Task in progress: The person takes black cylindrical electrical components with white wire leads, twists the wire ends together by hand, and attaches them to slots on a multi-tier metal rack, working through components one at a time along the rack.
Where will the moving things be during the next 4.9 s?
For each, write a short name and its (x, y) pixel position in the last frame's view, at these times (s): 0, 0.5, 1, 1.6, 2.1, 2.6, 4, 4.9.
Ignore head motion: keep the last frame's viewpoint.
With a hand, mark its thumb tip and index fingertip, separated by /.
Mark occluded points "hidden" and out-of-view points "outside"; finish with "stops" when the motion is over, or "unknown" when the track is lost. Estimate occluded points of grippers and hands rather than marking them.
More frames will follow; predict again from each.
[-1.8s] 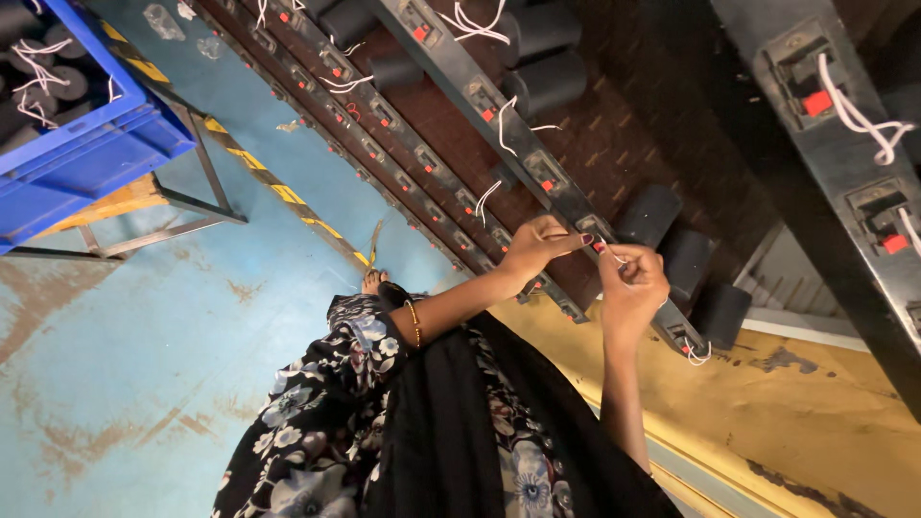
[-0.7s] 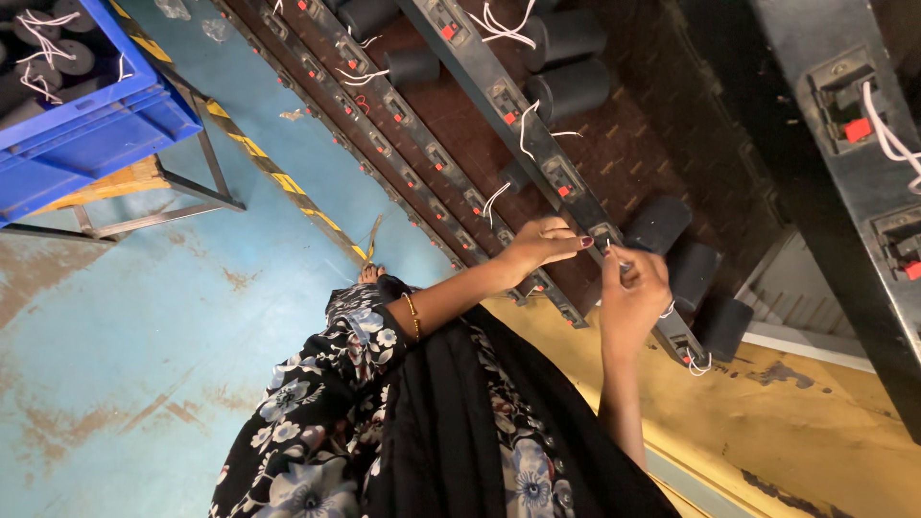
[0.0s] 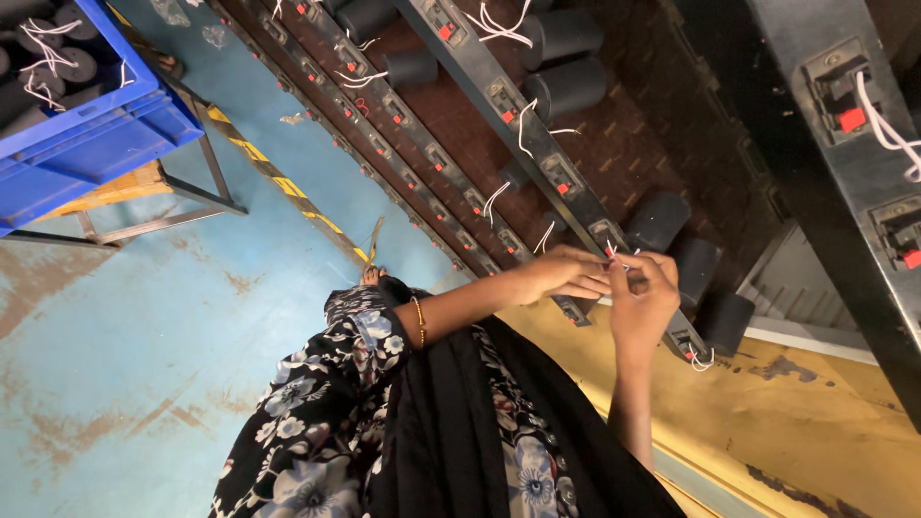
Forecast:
left hand: (602, 268)/(612, 270) (617, 269)/(622, 270) (607, 263)/(613, 271) (639, 284)/(648, 271) (642, 283)/(648, 278) (637, 285)/(641, 277) (633, 285)/(638, 280) (633, 290)/(634, 285)
right hand: (615, 264)/(618, 256) (652, 276)/(655, 271) (649, 274)/(656, 265) (664, 287)/(670, 278) (668, 290)/(676, 287) (665, 289)/(657, 283) (652, 291)/(644, 289) (656, 295)/(646, 290)

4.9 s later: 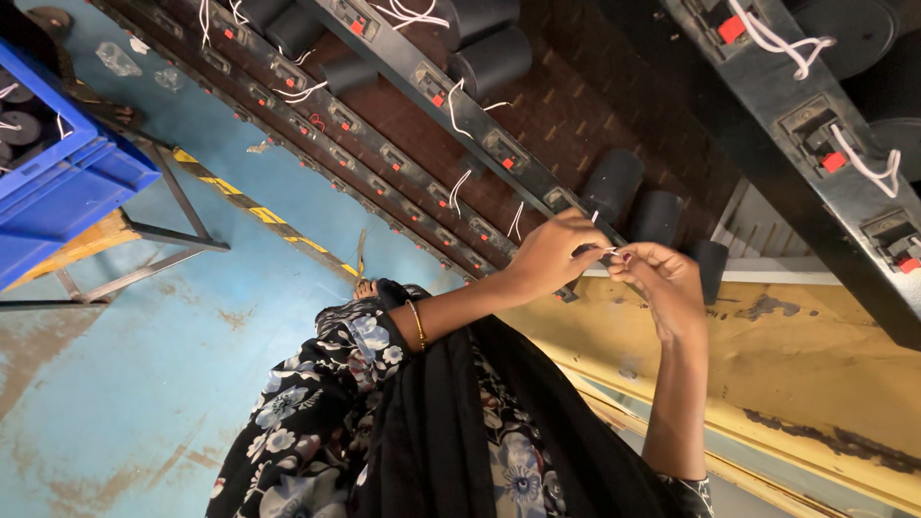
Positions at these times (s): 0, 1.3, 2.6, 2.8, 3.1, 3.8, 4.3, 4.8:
left hand: (602, 254)/(602, 249) (593, 249)/(598, 249) (598, 253)/(603, 251) (596, 242)/(597, 235) (585, 231)/(589, 232) (566, 231)/(556, 225) (565, 226)/(538, 225) (556, 217)/(556, 194)
right hand: (629, 256)/(619, 252) (624, 247)/(629, 240) (624, 243)/(613, 246) (627, 249)/(617, 230) (590, 254)/(596, 231) (596, 237)/(597, 238) (583, 237)/(586, 235) (610, 235)/(610, 223)

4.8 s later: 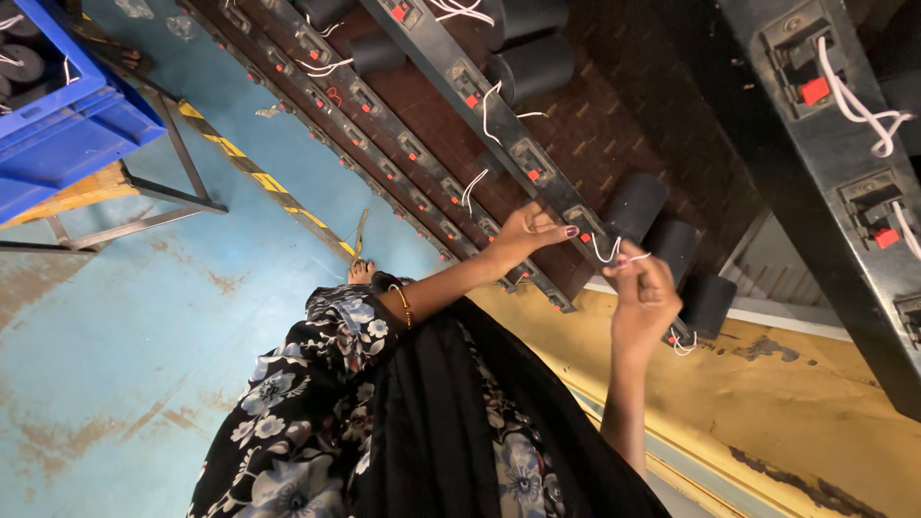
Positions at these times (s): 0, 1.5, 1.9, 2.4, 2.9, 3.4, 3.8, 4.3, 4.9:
black cylindrical component with white leads: (532, 68) (532, 68) (532, 68) (532, 68) (540, 70) (548, 73) (577, 107) (593, 131) (595, 132)
left hand: (569, 231)/(572, 206) (569, 232)/(573, 212) (568, 233)/(575, 210) (534, 196)/(532, 207) (475, 126)/(466, 121) (551, 140)/(578, 106) (595, 166)/(605, 160) (613, 184)/(619, 178) (610, 191)/(611, 188)
right hand: (624, 259)/(625, 246) (583, 234)/(592, 238) (579, 232)/(592, 241) (542, 150)/(533, 120) (511, 130)/(524, 121) (573, 135)/(573, 123) (622, 165)/(622, 155) (650, 181)/(642, 171) (638, 194)/(636, 184)

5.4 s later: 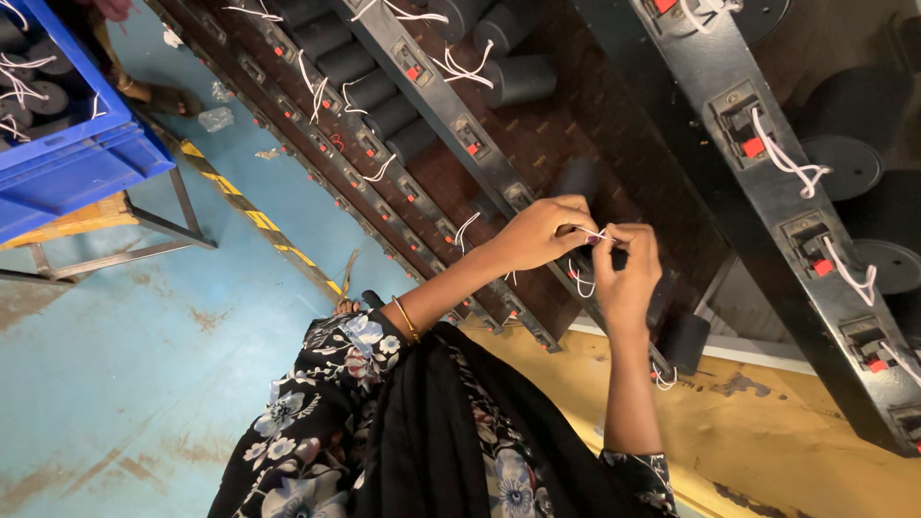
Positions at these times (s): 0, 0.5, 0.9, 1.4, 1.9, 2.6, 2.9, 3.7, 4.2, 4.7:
right hand: (605, 234)/(614, 232) (610, 234)/(600, 232) (607, 240)/(598, 238) (605, 240)/(599, 238) (602, 239)/(595, 242) (612, 253)/(608, 243) (612, 251)/(613, 242) (619, 245)/(610, 245) (610, 245)/(606, 242) (631, 236)/(633, 221)

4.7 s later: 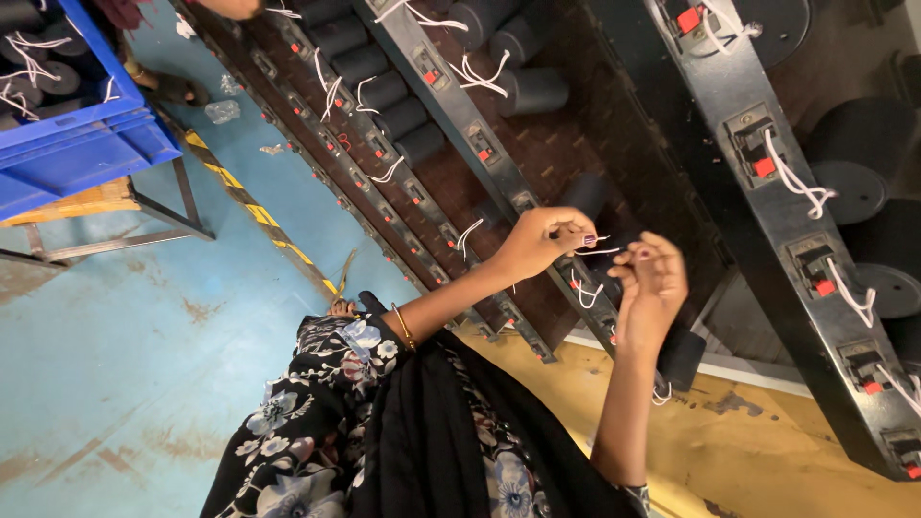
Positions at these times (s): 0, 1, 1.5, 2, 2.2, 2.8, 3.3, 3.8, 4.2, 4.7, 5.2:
left hand: (590, 240)/(593, 236) (529, 241)/(528, 240) (532, 222)/(529, 227) (530, 225)/(527, 229) (532, 225)/(528, 230) (528, 224)/(528, 225) (519, 207)/(523, 205) (523, 214)/(527, 213) (521, 212)/(528, 212) (524, 216)/(518, 211) (522, 218)/(499, 221)
right hand: (634, 251)/(636, 235) (562, 234)/(562, 234) (545, 230)/(549, 232) (546, 232)/(550, 234) (547, 233)/(552, 234) (549, 236)/(549, 225) (533, 229)/(538, 224) (544, 231)/(543, 223) (540, 230)/(544, 225) (525, 224)/(537, 230) (524, 222)/(534, 228)

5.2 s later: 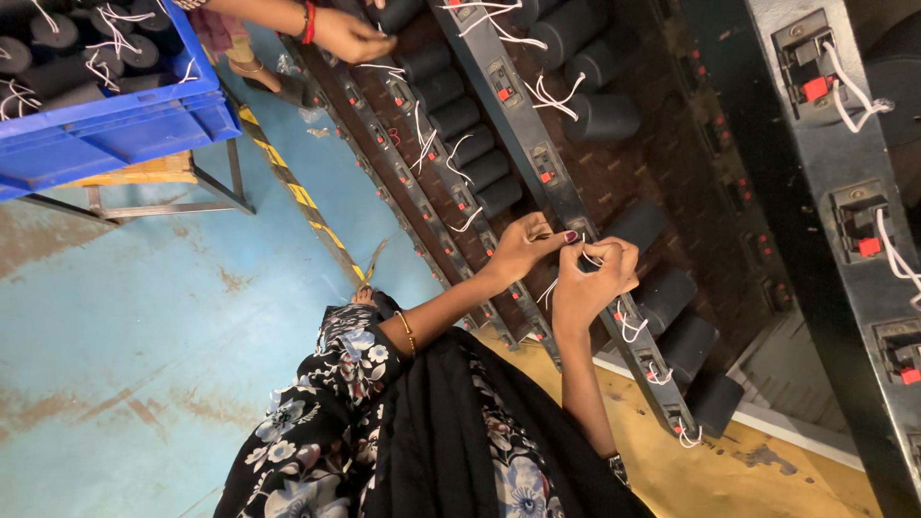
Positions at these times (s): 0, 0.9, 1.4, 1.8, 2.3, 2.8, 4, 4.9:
black cylindrical component with white leads: (602, 118) (602, 118) (604, 142) (597, 134) (600, 147) (600, 157) (599, 164) (599, 165)
left hand: (568, 239)/(545, 238) (546, 111)/(556, 99) (578, 131)/(580, 117) (552, 141)/(558, 131) (552, 168)/(572, 120) (581, 201)/(590, 181) (572, 206)/(580, 203) (571, 207)/(578, 205)
right hand: (573, 245)/(583, 253) (597, 231)/(603, 224) (574, 168)/(611, 125) (569, 165)/(582, 137) (561, 181)/(563, 169) (589, 201)/(592, 189) (614, 210)/(602, 208) (604, 209)/(595, 204)

